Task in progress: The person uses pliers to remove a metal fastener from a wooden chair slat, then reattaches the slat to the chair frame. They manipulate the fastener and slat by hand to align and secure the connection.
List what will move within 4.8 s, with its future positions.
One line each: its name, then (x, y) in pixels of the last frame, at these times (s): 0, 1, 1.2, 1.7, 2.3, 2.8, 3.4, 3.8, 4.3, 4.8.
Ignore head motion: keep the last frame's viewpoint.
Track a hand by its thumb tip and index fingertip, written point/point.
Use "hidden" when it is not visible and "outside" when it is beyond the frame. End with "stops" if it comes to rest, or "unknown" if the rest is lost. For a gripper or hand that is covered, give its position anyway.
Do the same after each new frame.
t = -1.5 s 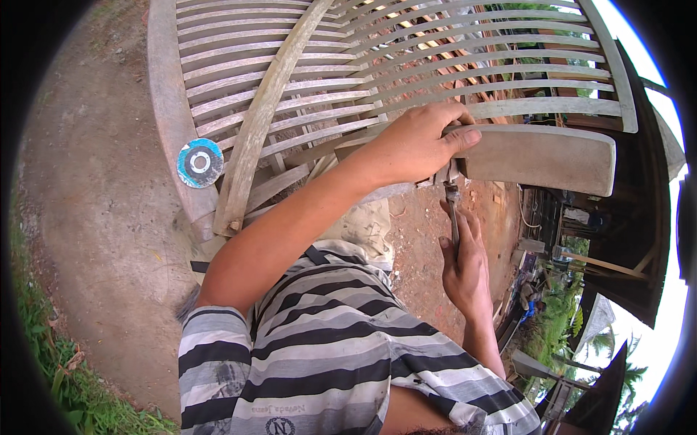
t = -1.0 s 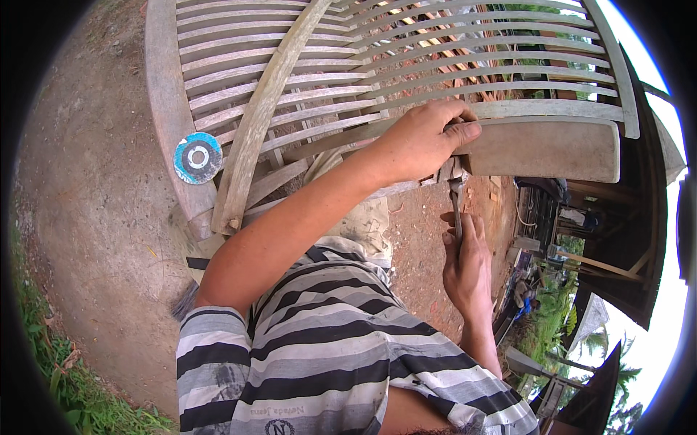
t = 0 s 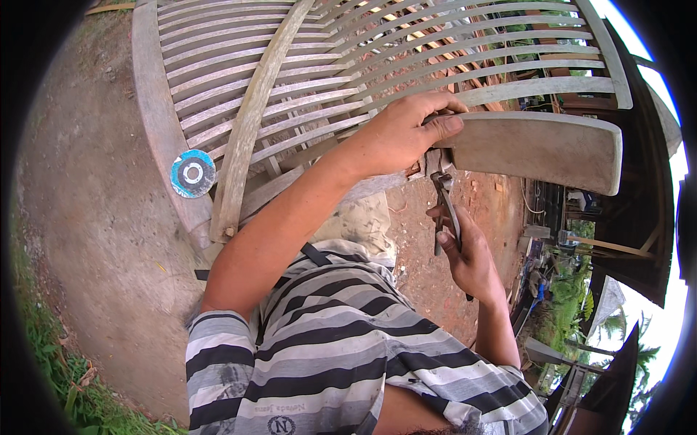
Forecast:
right hand: (441, 234)/(436, 211) (441, 230)/(433, 207) (442, 229)/(433, 202) (443, 229)/(449, 190) (445, 225)/(441, 201) (440, 228)/(430, 193) (432, 238)/(420, 226) (441, 221)/(443, 244) (441, 231)/(426, 202) (440, 238)/(431, 202)

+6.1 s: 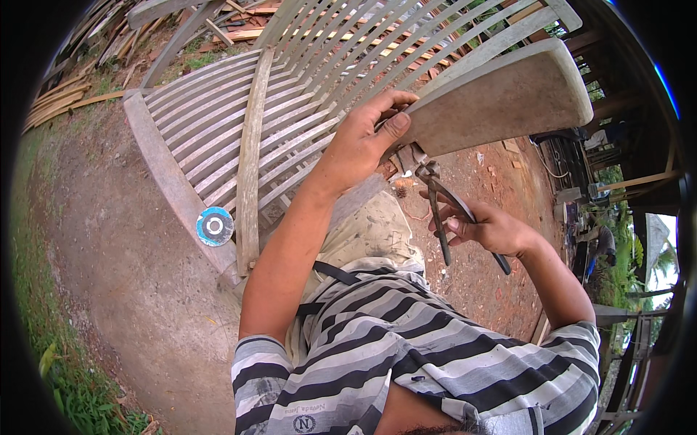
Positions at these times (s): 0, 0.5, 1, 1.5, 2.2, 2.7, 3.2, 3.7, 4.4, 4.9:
curved wooden armrest: (488, 102) (490, 104) (490, 105) (492, 103) (481, 102) (483, 102) (484, 102) (482, 101) (382, 99) (367, 103)
metal pincer pliers: (440, 192) (442, 191) (444, 192) (445, 193) (437, 194) (440, 191) (441, 191) (441, 192) (417, 184) (399, 155)
left hand: (414, 116)/(416, 106) (415, 118)/(417, 104) (417, 118)/(417, 105) (417, 120)/(420, 107) (411, 117)/(410, 105) (412, 117)/(414, 106) (411, 116)/(413, 107) (409, 117)/(412, 105) (360, 119)/(357, 103) (362, 134)/(347, 117)
right hand: (444, 224)/(429, 201) (451, 225)/(434, 193) (451, 223)/(435, 194) (444, 216)/(431, 217) (447, 222)/(428, 206) (447, 216)/(429, 202) (450, 218)/(432, 199) (444, 217)/(428, 204) (412, 191)/(399, 180) (391, 158)/(393, 140)

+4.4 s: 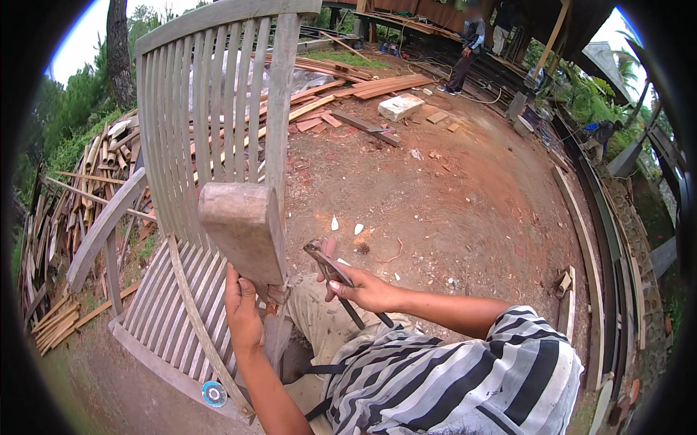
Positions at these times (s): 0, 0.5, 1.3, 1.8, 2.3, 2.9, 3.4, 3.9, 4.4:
curved wooden armrest: (248, 239) (249, 242) (245, 247) (261, 247) (268, 244) (270, 237) (246, 228) (178, 271) (146, 374)
metal pincer pliers: (332, 272) (301, 264) (316, 261) (340, 315) (342, 300) (319, 249) hidden hidden hidden
wooden armrest support post: (274, 321) (274, 321) (285, 296) (285, 297) (291, 301) (292, 298) (285, 295) (265, 319) (223, 372)
small metal bolt: hidden hidden hidden hidden hidden hidden hidden (281, 302) (234, 366)
left hand: (239, 276)/(238, 254) (258, 274)/(247, 260) (289, 299)/(249, 276) (292, 301)/(255, 281) (298, 309)/(263, 292) (297, 303)/(259, 285) (298, 298)/(251, 282) (290, 310)/(226, 294) (250, 364)/(186, 351)
right hand: (329, 284)/(318, 278) (289, 278)/(286, 256) (305, 268)/(295, 262) (333, 317)/(326, 320) (342, 309)/(330, 303) (308, 261)/(305, 252) (367, 303)/(367, 295) (287, 301)/(257, 273) (236, 343)/(188, 321)

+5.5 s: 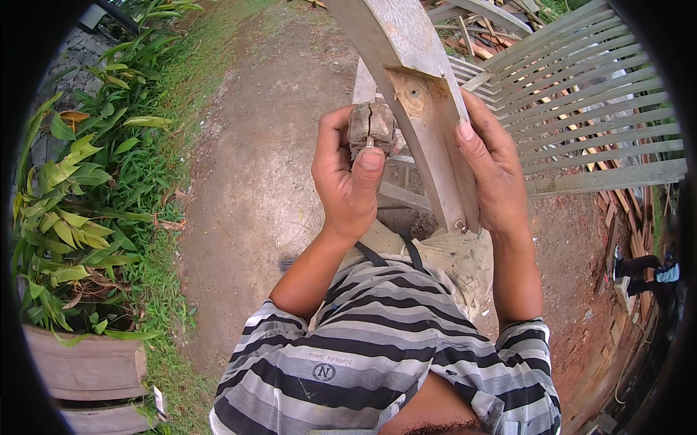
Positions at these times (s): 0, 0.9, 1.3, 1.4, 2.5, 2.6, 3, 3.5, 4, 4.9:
curved wooden armrest: (405, 60) (389, 66) (286, 346) (292, 336) (473, 187) (469, 188) (430, 161) (469, 177) (514, 165) (525, 151)
thin red plastic strip: (510, 308) (510, 308) (510, 308) (510, 308) (510, 308) (510, 308) (510, 308) (509, 311) (609, 286) (617, 270)
wooden armrest support post: (371, 128) (356, 133) (369, 129) (369, 131) (383, 148) stops
left hand: (371, 151)/(363, 114) (355, 143)/(352, 98) (361, 143)/(365, 97) (358, 148)/(367, 103) (427, 156)/(490, 142) (441, 148)/(492, 151) (431, 115)/(454, 120) (484, 152)/(484, 141) (520, 154)/(517, 147) (513, 159)/(515, 169)
right hand: (455, 123)/(443, 83) (502, 202)/(469, 138) (547, 429)/(518, 299) (542, 422)/(513, 293) (499, 258)/(470, 228) (504, 257)/(483, 229) (463, 300)/(464, 300) (491, 284)/(494, 284) (536, 280)/(554, 272) (531, 276)/(547, 260)

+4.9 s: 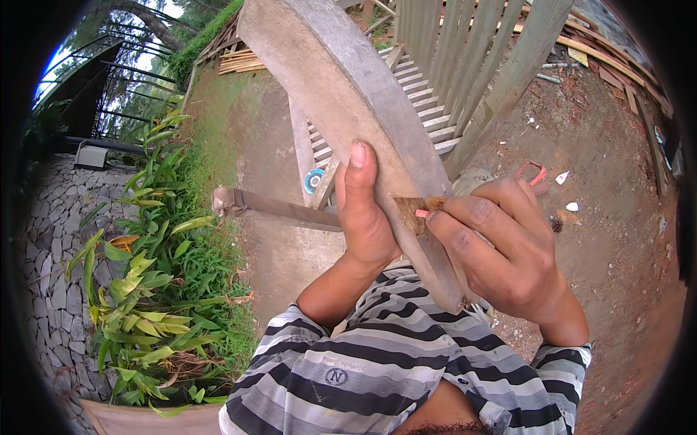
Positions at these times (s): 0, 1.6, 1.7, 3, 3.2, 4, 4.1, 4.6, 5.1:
curved wooden armrest: (365, 120) (312, 132) (313, 132) (286, 202) (283, 196) (249, 186) (233, 195) (258, 170) (267, 87)
thin red plastic strip: (531, 174) (504, 194) (503, 193) (474, 170) (474, 170) (474, 170) (474, 170) (474, 170) hidden
left hand: (326, 148)/(392, 136) (270, 168)/(342, 127) (271, 167)/(343, 126) (220, 222)/(301, 126) (213, 218)/(287, 123) (181, 215)/(225, 89) (182, 210)/(211, 96) (194, 201)/(235, 85) (199, 152)/(272, 71)
right hand: (452, 244)/(449, 218) (422, 223)/(402, 207) (421, 224)/(402, 208) (514, 10)/(584, 2) (502, 5)/(561, 0) (508, 13)/(568, 2) (505, 12)/(567, 2) (508, 12)/(567, 1) (517, 12)/(573, 4)

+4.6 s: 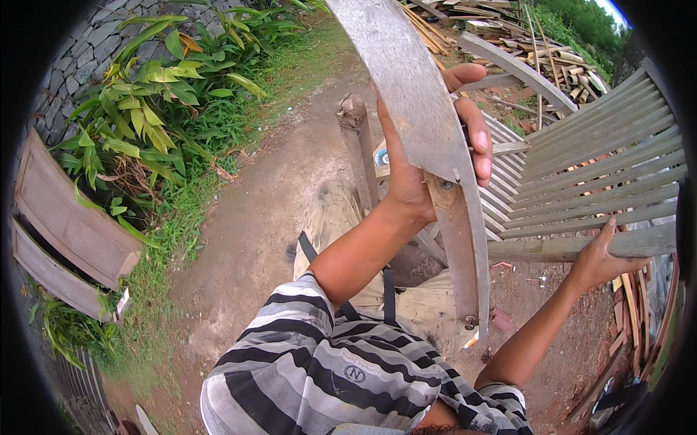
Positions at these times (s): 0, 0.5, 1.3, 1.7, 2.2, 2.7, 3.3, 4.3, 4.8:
curved wooden armrest: (427, 125) (491, 98) (350, 58) (382, 49) (439, 49) (434, 91) (465, 121) (451, 121) (446, 117)
wooden armrest support post: (357, 141) (357, 141) (357, 141) (370, 129) (397, 146) (424, 161) (450, 183) (443, 177) (433, 171)
small metal bolt: hidden hidden hidden (390, 143) (418, 172) (437, 191) (461, 212) (456, 204) (450, 196)
left hand: (361, 84)/(477, 71) (414, 68)/(489, 86) (313, 35)/(362, 44) (354, 26)/(396, 42) (405, 59)/(457, 58) (406, 87)/(460, 83) (433, 99)/(486, 107) (433, 112)/(485, 123) (422, 104)/(469, 100)
right hand: (614, 213)/(649, 248) (617, 219)/(650, 253) (495, 210)/(524, 193) (376, 159)/(390, 141) (397, 172)/(410, 162) (434, 194)/(445, 182) (458, 216)/(461, 217) (442, 189)/(459, 206) (438, 185)/(463, 200)

